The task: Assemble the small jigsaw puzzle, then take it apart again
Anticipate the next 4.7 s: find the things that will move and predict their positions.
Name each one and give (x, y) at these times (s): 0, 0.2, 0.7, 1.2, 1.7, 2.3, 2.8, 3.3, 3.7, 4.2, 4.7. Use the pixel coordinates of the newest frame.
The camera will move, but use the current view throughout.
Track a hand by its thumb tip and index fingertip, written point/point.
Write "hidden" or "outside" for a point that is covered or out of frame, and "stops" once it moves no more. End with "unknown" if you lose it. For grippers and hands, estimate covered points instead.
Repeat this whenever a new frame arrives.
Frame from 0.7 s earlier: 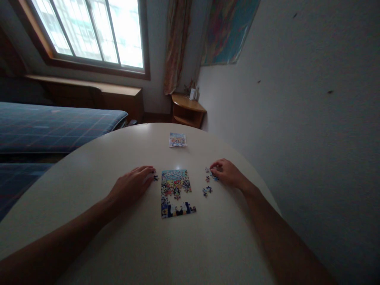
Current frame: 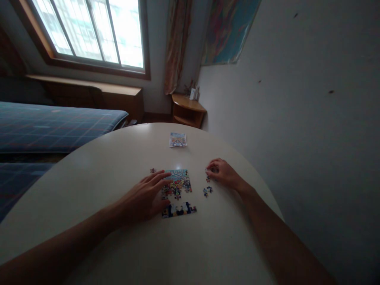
pale pink and blue jigsaw piece: (207, 171) (206, 171) (195, 198) (190, 197) stops
dark multicolored jigsaw piece: (205, 192) (205, 192) (205, 192) (205, 192) (205, 192) (205, 192) (206, 190) (188, 190) (174, 191) (172, 191) (181, 190)
left hand: (167, 201)/(174, 182) (167, 203)/(175, 184) (170, 220)/(185, 206) (174, 233)/(191, 218) (174, 234)/(190, 217) (174, 234)/(189, 217) (173, 235)/(189, 217) (168, 195)/(169, 198) (166, 190)/(168, 191) (168, 193)/(171, 192) (170, 201)/(177, 199)
right hand: (207, 172)/(207, 170) (207, 173)/(207, 171) (199, 202)/(196, 198) (197, 198)/(189, 198) (196, 197)/(186, 198) (206, 198)/(204, 189) (206, 198)/(205, 190) (189, 191)/(186, 189) (176, 194)/(173, 194) (176, 193)/(172, 193) (188, 191)/(181, 191)

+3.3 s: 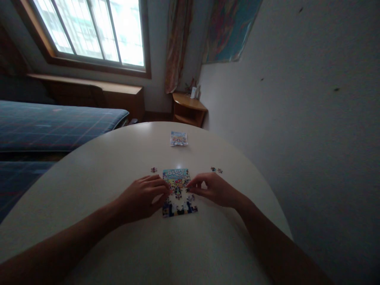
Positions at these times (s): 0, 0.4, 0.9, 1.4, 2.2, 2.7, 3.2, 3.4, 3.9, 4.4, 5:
dark multicolored jigsaw piece: (188, 190) (174, 191) (173, 190) (182, 190) (181, 191) (181, 191) (181, 194) (182, 194) (183, 194) stops
left hand: (168, 195)/(170, 198) (166, 190)/(169, 191) (168, 192)/(171, 191) (170, 201)/(177, 199) (169, 207)/(180, 201) stops
right hand: (189, 191)/(186, 189) (177, 194)/(173, 194) (176, 192)/(172, 192) (188, 191)/(181, 191) (187, 191)/(181, 191) (185, 192)/(182, 191) (184, 195)/(181, 195) (185, 195)/(181, 195) (184, 197)/(183, 200) (225, 169)/(223, 168) (220, 172)/(220, 172)

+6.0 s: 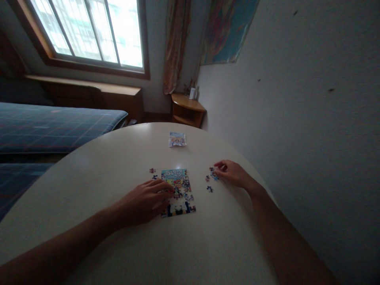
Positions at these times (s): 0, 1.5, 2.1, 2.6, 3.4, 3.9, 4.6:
dark patterned edge jigsaw piece: (212, 169) (190, 189) (188, 190) stops
left hand: (168, 202)/(176, 199) (177, 242)/(195, 207) stops
right hand: (215, 171)/(215, 167) (190, 187)/(189, 187) (188, 188)/(186, 191) (189, 189)/(187, 191) (190, 193)/(187, 194) (191, 192)/(189, 193) (206, 184)/(202, 184)

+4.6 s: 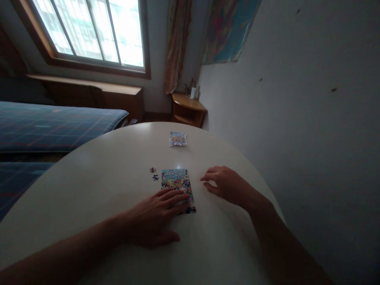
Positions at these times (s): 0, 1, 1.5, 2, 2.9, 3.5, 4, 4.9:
reddish multicolored jigsaw piece: hidden (208, 178) (208, 178) (208, 177) (201, 181) (174, 186) (174, 192) (172, 196)
left hand: (176, 241)/(194, 206) (169, 203)/(182, 188) (169, 191)/(174, 182) (169, 191)/(173, 181) (169, 191)/(173, 181) (170, 189)/(173, 189) (169, 195)/(172, 194) (167, 196)/(169, 199)
right hand: (207, 184)/(202, 184) (211, 193)/(210, 190) (212, 193)/(210, 189) (208, 180)/(207, 176) (202, 181)/(202, 179) (177, 188)/(173, 186) (181, 197)/(178, 195) (178, 207)/(174, 201)

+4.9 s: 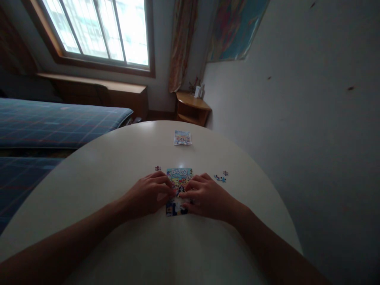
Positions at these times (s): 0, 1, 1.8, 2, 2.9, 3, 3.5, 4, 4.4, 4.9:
left hand: (172, 195)/(174, 197) (174, 191)/(178, 179) (170, 188)/(171, 174) (170, 191)/(172, 174) (173, 191)/(172, 173) (172, 190)/(172, 173) (157, 175)/(160, 174) (158, 175)/(160, 175) (157, 174)/(160, 173) (165, 180)/(166, 177)
right hand: (183, 206)/(179, 200) (180, 215)/(183, 201) (178, 220)/(176, 197) (175, 221)/(175, 196) (177, 222)/(173, 196) (189, 196)/(187, 187) (223, 179)/(222, 175) (223, 181)/(221, 178) (224, 185)/(224, 185) (224, 185)/(224, 186)

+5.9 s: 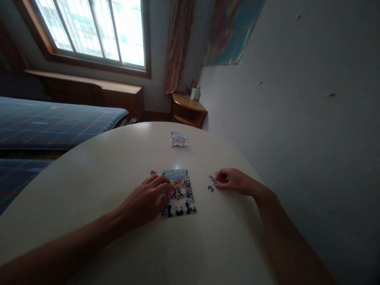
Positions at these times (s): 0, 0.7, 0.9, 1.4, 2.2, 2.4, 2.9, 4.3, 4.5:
light blue jigsaw piece: (216, 182) (212, 179) (211, 179) (179, 184) (176, 193) (177, 197) (179, 203) stops
left hand: (170, 194)/(175, 191) (170, 196)/(175, 192) (171, 195)/(175, 192) (171, 192)/(175, 190) (173, 191)/(176, 192) (174, 196)/(178, 195) (175, 202)/(180, 205) (172, 215)/(179, 212) (172, 216)/(181, 212)
right hand: (216, 186)/(216, 183) (213, 181)/(210, 179) (213, 181)/(212, 180) (180, 187)/(180, 186) (179, 199)/(179, 192) (181, 202)/(181, 197) (185, 207)/(182, 203) (184, 207)/(182, 206) (186, 214)/(182, 205)

